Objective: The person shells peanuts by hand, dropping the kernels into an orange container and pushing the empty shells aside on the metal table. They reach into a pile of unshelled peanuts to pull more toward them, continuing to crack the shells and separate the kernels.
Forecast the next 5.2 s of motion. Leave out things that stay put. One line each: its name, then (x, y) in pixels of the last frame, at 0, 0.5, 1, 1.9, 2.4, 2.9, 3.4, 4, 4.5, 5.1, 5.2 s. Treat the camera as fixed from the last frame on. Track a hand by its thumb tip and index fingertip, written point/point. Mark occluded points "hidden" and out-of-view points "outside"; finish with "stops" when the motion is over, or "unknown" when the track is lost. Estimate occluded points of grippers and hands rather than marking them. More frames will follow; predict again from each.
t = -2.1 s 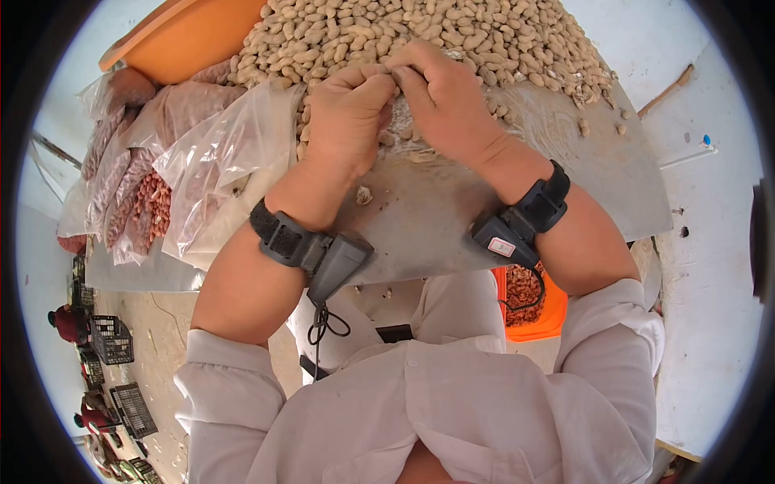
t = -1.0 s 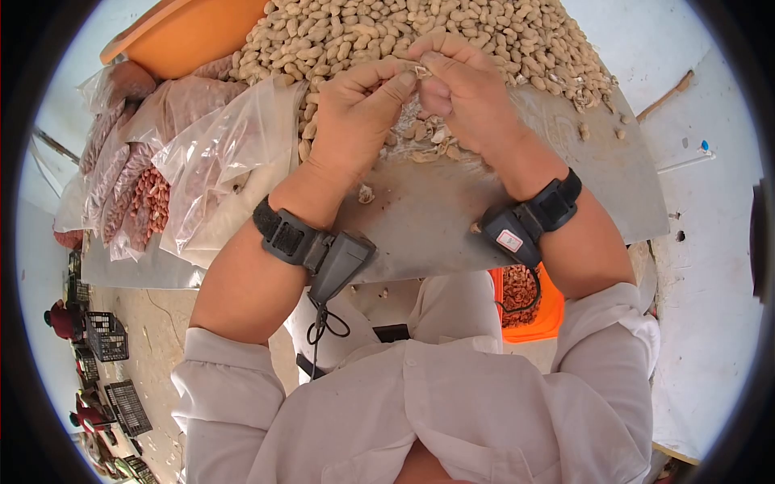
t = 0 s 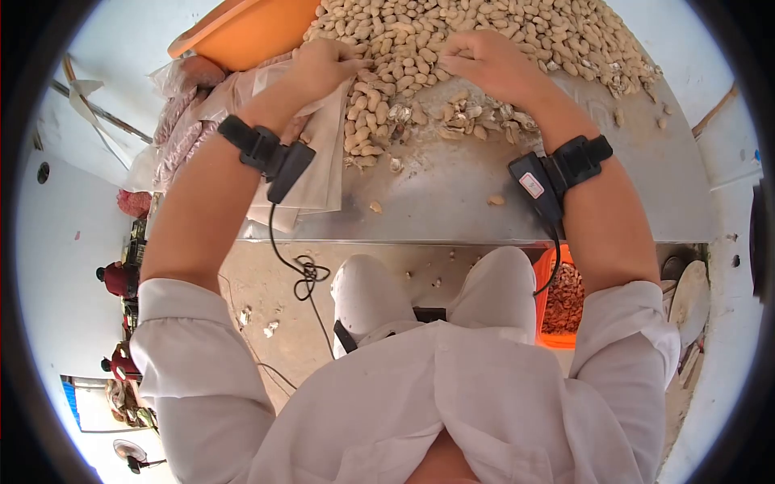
clear plastic bag of kernels: (291, 123) (282, 131) (285, 132) (292, 105) stops
small peanut pod: (495, 200) (495, 200) (495, 200) (495, 200) (495, 200) (495, 200) (487, 180) hidden hidden hidden hidden
bunch of unshelled peanuts: (367, 119) (367, 119) (367, 119) (367, 119) (383, 120) (423, 109) (408, 106) (387, 91) (421, 100) (440, 105) (435, 96)
left hand: (362, 65)/(350, 68) (295, 90)/(284, 90) (305, 81)/(298, 80) (378, 93)/(397, 70) (352, 159)/(375, 108) (404, 92)/(416, 69) (477, 178)/(496, 175) (355, 121)/(366, 100) (397, 110)/(412, 79) (418, 115)/(419, 88) (399, 85)/(400, 60)
right hand: (444, 63)/(451, 60) (445, 68)/(450, 65) (445, 72)/(447, 68) (446, 76)/(449, 73) (445, 76)/(445, 71) (449, 74)/(448, 69) (449, 74)/(448, 69) (430, 154)/(404, 156) (455, 89)/(446, 92) (456, 60)/(452, 54) (465, 54)/(459, 44)

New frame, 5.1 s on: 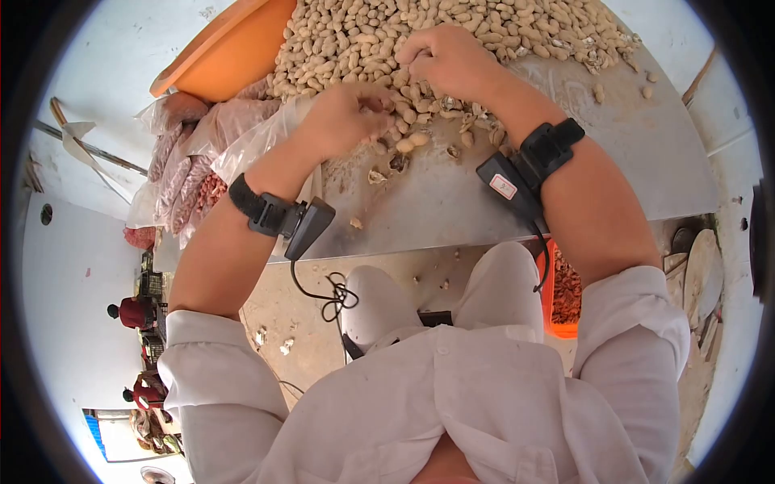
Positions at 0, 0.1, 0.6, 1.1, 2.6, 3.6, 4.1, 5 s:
bunch of unshelled peanuts: (407, 111) (402, 103) (401, 111) (401, 137) stops
peanut pod: hidden hidden hidden (412, 79) (374, 78) (360, 87) (363, 81) hidden
left hand: (385, 126)/(385, 98) (365, 98)/(363, 72) (356, 98)/(365, 76) (369, 79)/(371, 54) (380, 87)/(377, 90) (358, 80)/(367, 85) (362, 78)/(370, 87) (355, 76)/(374, 75)
right hand: (414, 64)/(410, 58) (424, 55)/(417, 47) (444, 63)/(430, 57) (415, 91)/(411, 82) (375, 76)/(373, 79) (364, 88)/(350, 81) (365, 80)/(357, 72) (426, 97)/(421, 88)

